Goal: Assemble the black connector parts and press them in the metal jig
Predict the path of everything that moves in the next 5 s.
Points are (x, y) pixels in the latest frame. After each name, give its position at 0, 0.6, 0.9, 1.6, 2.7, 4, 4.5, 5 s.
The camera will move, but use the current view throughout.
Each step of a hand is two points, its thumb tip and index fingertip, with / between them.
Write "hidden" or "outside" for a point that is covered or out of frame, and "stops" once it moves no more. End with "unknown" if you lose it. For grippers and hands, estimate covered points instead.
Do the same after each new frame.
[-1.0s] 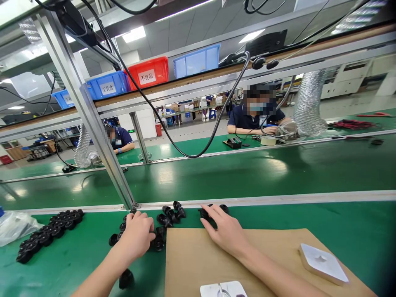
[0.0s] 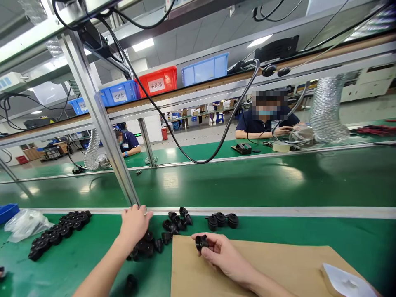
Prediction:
black connector cap: (201, 243) (203, 234) (206, 233) (204, 245) (201, 249) (202, 246) (205, 256) (205, 247)
black round connector body: hidden (172, 233) (196, 258) (193, 245) (192, 247) (192, 246) (196, 255) (196, 247)
left hand: (152, 212)/(149, 212) (176, 233)/(179, 225) (202, 270)/(202, 257) (197, 251)/(197, 230) (199, 252)/(199, 240) (199, 256)/(198, 242) (201, 263)/(202, 247) (192, 248)/(192, 230)
right hand: (198, 249)/(191, 240) (204, 237)/(197, 230) (206, 238)/(201, 226) (203, 256)/(198, 239) (210, 251)/(196, 243) (205, 259)/(199, 240) (204, 256)/(211, 266) (204, 253)/(202, 247)

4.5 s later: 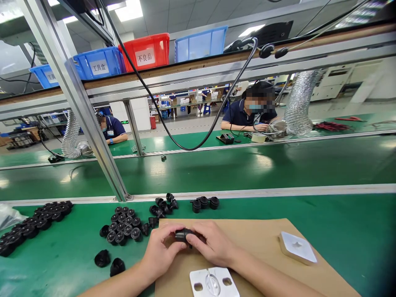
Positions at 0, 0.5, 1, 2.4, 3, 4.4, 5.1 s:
black connector cap: (188, 236) (189, 228) (188, 227) (188, 207) stops
black round connector body: (180, 236) (180, 229) (179, 228) (188, 212) stops
left hand: (184, 243)/(186, 229) (177, 230)/(177, 214) (179, 235)/(177, 215) (172, 233)/(174, 218) (140, 224)/(136, 222) (185, 238)/(183, 225) (180, 236)/(181, 220)
right hand: (187, 236)/(193, 244) (187, 234)/(186, 228) (188, 234)/(183, 223) (184, 232)/(178, 225) (186, 237)/(183, 223) (190, 234)/(184, 223) (190, 235)/(181, 225)

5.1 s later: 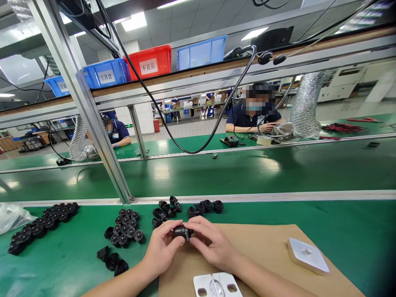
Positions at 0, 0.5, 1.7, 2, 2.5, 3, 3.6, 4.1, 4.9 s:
black connector cap: (188, 233) (188, 234) (192, 231) (193, 232) (198, 225) (197, 212) stops
black round connector body: (179, 232) (179, 234) (183, 230) (183, 231) (189, 224) (194, 215) stops
black connector cap: hidden hidden hidden hidden hidden hidden (156, 224) (180, 231) (189, 227)
left hand: (184, 238)/(185, 223) (184, 240)/(188, 227) (179, 236)/(181, 220) (181, 239)/(182, 221) (170, 232)/(179, 220) (136, 245)/(144, 237) (160, 231)/(157, 221) (180, 238)/(181, 226) (166, 240)/(167, 234)
right hand: (193, 238)/(184, 228) (193, 240)/(186, 232) (190, 233)/(194, 241) (190, 238)/(189, 238) (194, 227)/(201, 230) (197, 215)/(195, 209) (195, 223)/(190, 217) (184, 253)/(180, 227) (188, 236)/(186, 223)

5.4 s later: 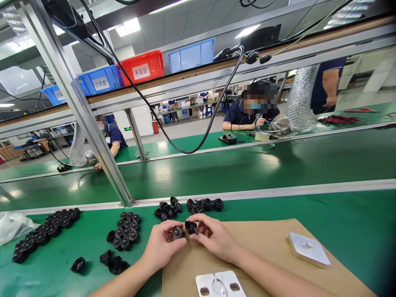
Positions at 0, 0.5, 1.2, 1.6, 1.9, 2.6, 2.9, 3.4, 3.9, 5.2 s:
black connector cap: (191, 228) (191, 227) (188, 234) (188, 231) (187, 233) (188, 231) (191, 231) (190, 231) (192, 233) (195, 211)
black round connector body: (178, 233) (179, 230) (180, 233) (179, 232) (180, 234) (178, 230) (181, 228) (181, 229) (187, 235) (195, 215)
left hand: (187, 242)/(186, 227) (185, 235)/(184, 221) (186, 241)/(186, 227) (185, 239)/(186, 227) (185, 241)/(188, 227) (183, 239)/(181, 219) (181, 236)/(179, 215) (179, 235)/(180, 217) (185, 243)/(182, 217) (192, 240)/(184, 239)
right hand: (191, 235)/(188, 224) (194, 232)/(187, 222) (195, 235)/(185, 230) (192, 241)/(187, 227) (194, 237)/(185, 232) (195, 240)/(185, 225) (195, 236)/(187, 227) (195, 235)/(187, 227) (193, 236)/(187, 230) (192, 243)/(186, 236)

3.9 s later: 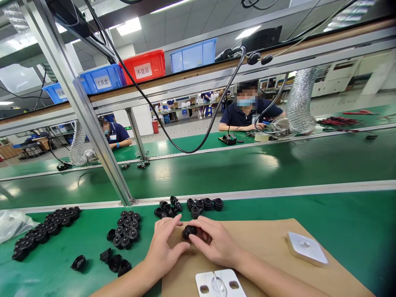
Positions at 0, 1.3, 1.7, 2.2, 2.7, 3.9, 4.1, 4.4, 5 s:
black connector cap: (192, 232) (195, 210) stops
black round connector body: (187, 233) (195, 214) stops
black connector cap: hidden (189, 238) (191, 230) (190, 225) (191, 225) (191, 231) (191, 232) (192, 234) (189, 236)
left hand: (184, 242)/(182, 216) (193, 239)/(184, 237) (152, 222)/(152, 214) (139, 223)/(138, 219) (183, 248)/(183, 239) (187, 239)/(187, 225) (187, 238)/(187, 223) (188, 241)/(190, 227) (187, 242)/(190, 227)
right hand: (193, 235)/(187, 228) (192, 241)/(186, 235) (194, 237)/(185, 225) (193, 231)/(186, 221) (193, 231)/(187, 221) (194, 239)/(186, 228) (193, 239)/(185, 228) (193, 240)/(186, 230) (193, 239)/(186, 233)

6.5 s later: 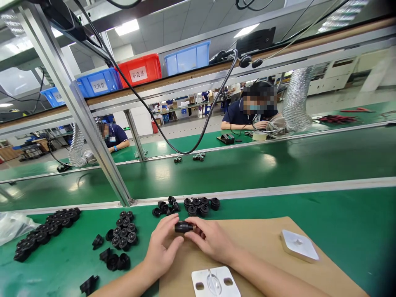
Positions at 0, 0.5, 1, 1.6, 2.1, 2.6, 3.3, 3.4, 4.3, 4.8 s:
black connector cap: hidden hidden (160, 215) (176, 241) (184, 239) (181, 241) (185, 231) (185, 231) (192, 224) (193, 224)
black round connector body: hidden hidden hidden hidden hidden hidden (128, 218) (129, 216) (184, 240) (182, 238)
bunch of black connector caps: (114, 261) (114, 261) (114, 261) (114, 261) (114, 261) (134, 278) (148, 251) stops
left hand: (179, 237)/(181, 220) (177, 206)/(182, 200) (165, 221)/(169, 212) (188, 249)/(180, 223) (98, 236)/(109, 226) (138, 292)/(136, 258) (135, 219)/(132, 216) (134, 220)/(132, 217) (185, 248)/(190, 237) (189, 250)/(184, 230)
right hand: (188, 234)/(184, 225) (191, 218)/(180, 214) (192, 219)/(177, 211) (187, 245)/(174, 238) (186, 247)/(179, 233) (184, 248)/(177, 235) (186, 240)/(178, 225) (185, 238)/(178, 224) (192, 228)/(188, 218) (195, 227)/(191, 219)

